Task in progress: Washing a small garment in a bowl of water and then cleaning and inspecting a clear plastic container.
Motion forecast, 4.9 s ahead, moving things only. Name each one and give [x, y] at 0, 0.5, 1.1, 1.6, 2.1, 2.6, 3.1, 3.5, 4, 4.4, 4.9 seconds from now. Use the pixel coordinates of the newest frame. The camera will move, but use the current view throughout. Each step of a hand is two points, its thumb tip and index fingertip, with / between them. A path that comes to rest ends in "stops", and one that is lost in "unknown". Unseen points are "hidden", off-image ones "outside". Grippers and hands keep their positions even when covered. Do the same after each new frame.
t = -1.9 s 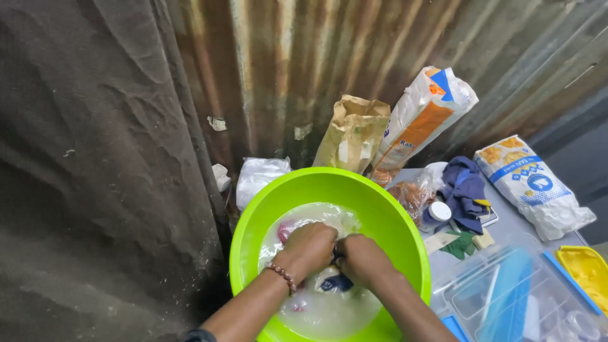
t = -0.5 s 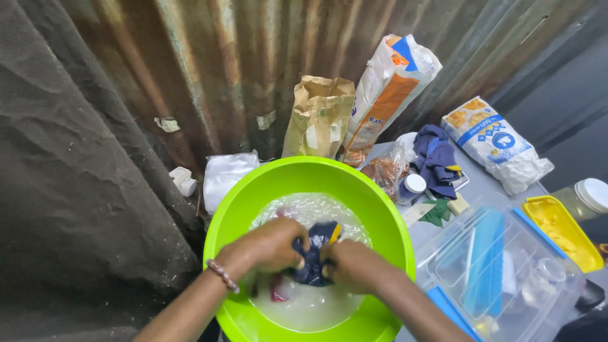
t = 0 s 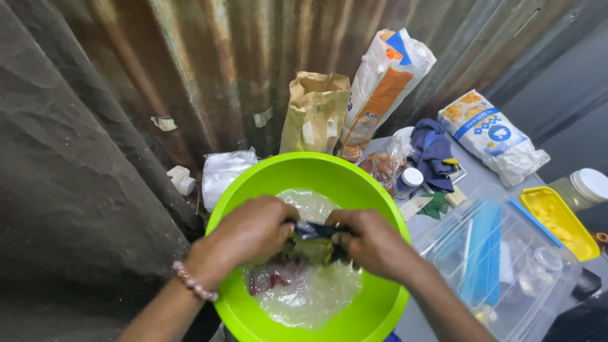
navy, beige and yellow striped garment: [315, 242] [324, 181] [384, 176] [372, 198] [305, 255] [322, 220] [327, 217] [338, 219] [317, 205] [330, 210] [302, 216]
left hand: [288, 232]/[291, 244] [275, 141]/[292, 135] [381, 233]/[375, 184] [287, 244]/[296, 226] [284, 266]/[300, 245] [308, 241]/[320, 230] [326, 215]/[348, 191] [313, 241]/[314, 225] [316, 194]/[306, 179] [314, 222]/[326, 198] [318, 226]/[314, 227]
right hand: [342, 240]/[330, 244] [390, 136]/[383, 127] [388, 97]/[382, 80] [416, 113]/[414, 100] [324, 260]/[322, 245] [337, 209]/[330, 204] [311, 250]/[309, 233] [343, 216]/[344, 194] [312, 238]/[323, 198] [328, 217]/[322, 193] [336, 227]/[331, 199]

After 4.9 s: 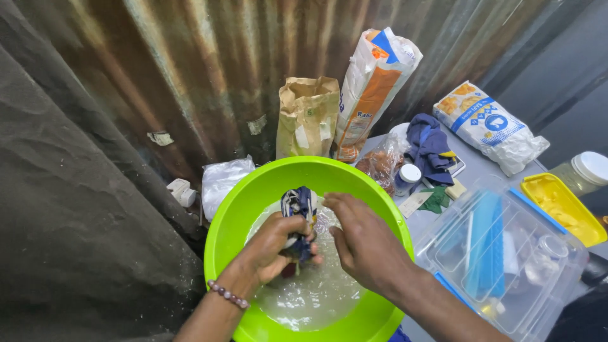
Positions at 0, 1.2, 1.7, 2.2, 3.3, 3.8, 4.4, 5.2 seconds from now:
navy, beige and yellow striped garment: [297, 220] [318, 249] [320, 285] [301, 264] [310, 250] [304, 259] [312, 273] [351, 234]
left hand: [314, 229]/[310, 230] [313, 264]/[319, 223] [324, 286]/[321, 284] [307, 275]/[312, 277] [304, 267]/[314, 261] [292, 269]/[305, 259] [297, 272]/[304, 267] [354, 255]/[346, 244]
right hand: [332, 229]/[325, 202] [317, 271]/[304, 231] [314, 243]/[309, 240] [306, 260]/[304, 244] [325, 258]/[312, 226] [316, 263]/[312, 249] [309, 297]/[300, 286] [362, 241]/[364, 214]

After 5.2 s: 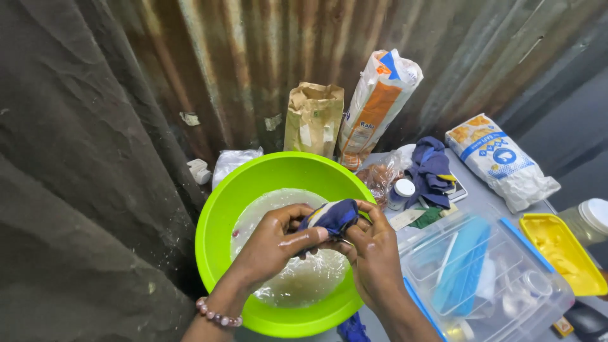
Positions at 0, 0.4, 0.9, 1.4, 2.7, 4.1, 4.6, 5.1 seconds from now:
navy, beige and yellow striped garment: [331, 218] [349, 276] [396, 341] [417, 332] [460, 313] [504, 308] [492, 278] [568, 269]
left hand: [326, 233]/[323, 224] [322, 274]/[325, 249] outside/[397, 306] [418, 341]/[368, 253] [366, 310]/[335, 245] [453, 232]/[425, 197] [422, 238]/[415, 245] [469, 266]/[461, 251]
right hand: [340, 227]/[349, 205] [395, 260]/[383, 248] outside [460, 284]/[464, 286] [554, 195]/[552, 221] [601, 223]/[597, 219] [582, 253]/[572, 206] outside

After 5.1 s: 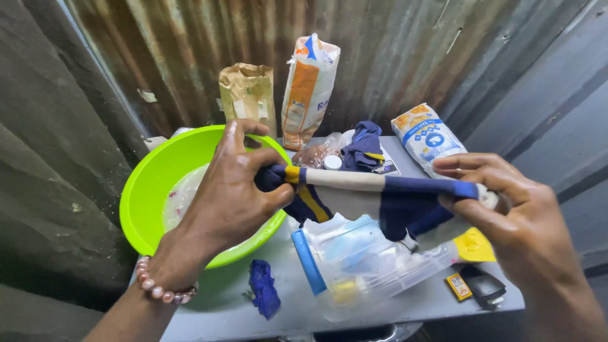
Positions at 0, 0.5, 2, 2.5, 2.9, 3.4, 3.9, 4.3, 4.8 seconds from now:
navy, beige and yellow striped garment: [371, 198] [421, 238] [360, 216] [338, 235] [312, 254] [322, 260] [316, 256] [309, 233] [320, 201]
clear plastic container with blue latches: [371, 256] [371, 256] [369, 243] [371, 249] [372, 243] [376, 236] stops
left hand: [289, 190]/[287, 180] [375, 251]/[388, 230] [322, 269]/[319, 270] [322, 271]/[313, 276] [312, 278]/[314, 257] [305, 262]/[311, 249] [309, 267]/[311, 264] [302, 244]/[313, 271] [330, 249]/[329, 252]
right hand: [445, 200]/[438, 192] [424, 227]/[432, 205] [340, 236]/[336, 212] [338, 242]/[325, 227] [310, 278]/[301, 268] [320, 283]/[307, 282] [323, 273]/[310, 253] [303, 257]/[296, 234] [320, 226]/[308, 201]

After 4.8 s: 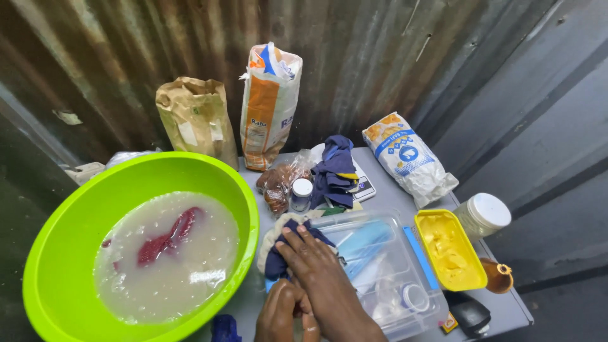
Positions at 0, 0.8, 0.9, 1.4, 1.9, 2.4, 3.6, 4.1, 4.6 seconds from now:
navy, beige and yellow striped garment: [290, 244] [318, 257] [312, 272] [339, 271] [327, 310] [378, 257] [354, 309] [296, 262] [316, 307]
clear plastic container with blue latches: [361, 274] [361, 274] [361, 274] [361, 274] [361, 274] [348, 269] [351, 272] stops
left hand: [304, 312]/[304, 315] [312, 298]/[307, 308] [308, 299]/[304, 302] [282, 253]/[317, 251] [319, 265]/[303, 288] [300, 309]/[261, 273] [290, 311]/[270, 285] [286, 314]/[273, 290] [276, 313]/[274, 289]
right hand: [292, 277]/[276, 245] [321, 295]/[300, 270] [314, 301]/[292, 281] [347, 275]/[337, 255] [326, 322]/[307, 299] [361, 281]/[363, 253] [361, 327]/[355, 304] [303, 286]/[280, 263] [308, 334]/[301, 336]

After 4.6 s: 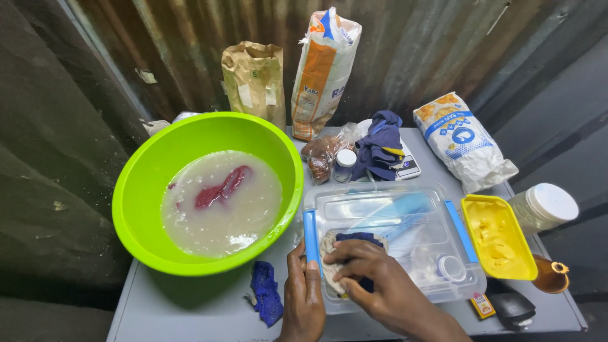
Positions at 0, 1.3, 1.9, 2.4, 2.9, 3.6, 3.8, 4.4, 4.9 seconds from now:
navy, beige and yellow striped garment: [350, 258] [334, 237] [332, 247] [319, 243] [322, 265] [347, 304] [376, 318] [361, 284] [344, 277]
clear plastic container with blue latches: [389, 242] [392, 238] [390, 237] [394, 242] [398, 242] [404, 244] [408, 246] [401, 243] [400, 246]
left hand: [311, 261]/[309, 243] [322, 250]/[316, 251] [315, 257]/[321, 235] [324, 278]/[328, 252] [322, 280]/[330, 257] [349, 310]/[346, 285] [366, 327]/[357, 282] [317, 240]/[320, 246] [321, 241]/[310, 260]
right hand: [340, 280]/[333, 282] [341, 249]/[321, 225] [336, 252]/[316, 233] [317, 249]/[308, 233] [332, 274]/[313, 264] [356, 324]/[338, 299] [373, 331]/[360, 322] [367, 295]/[357, 271] [321, 304]/[311, 288]

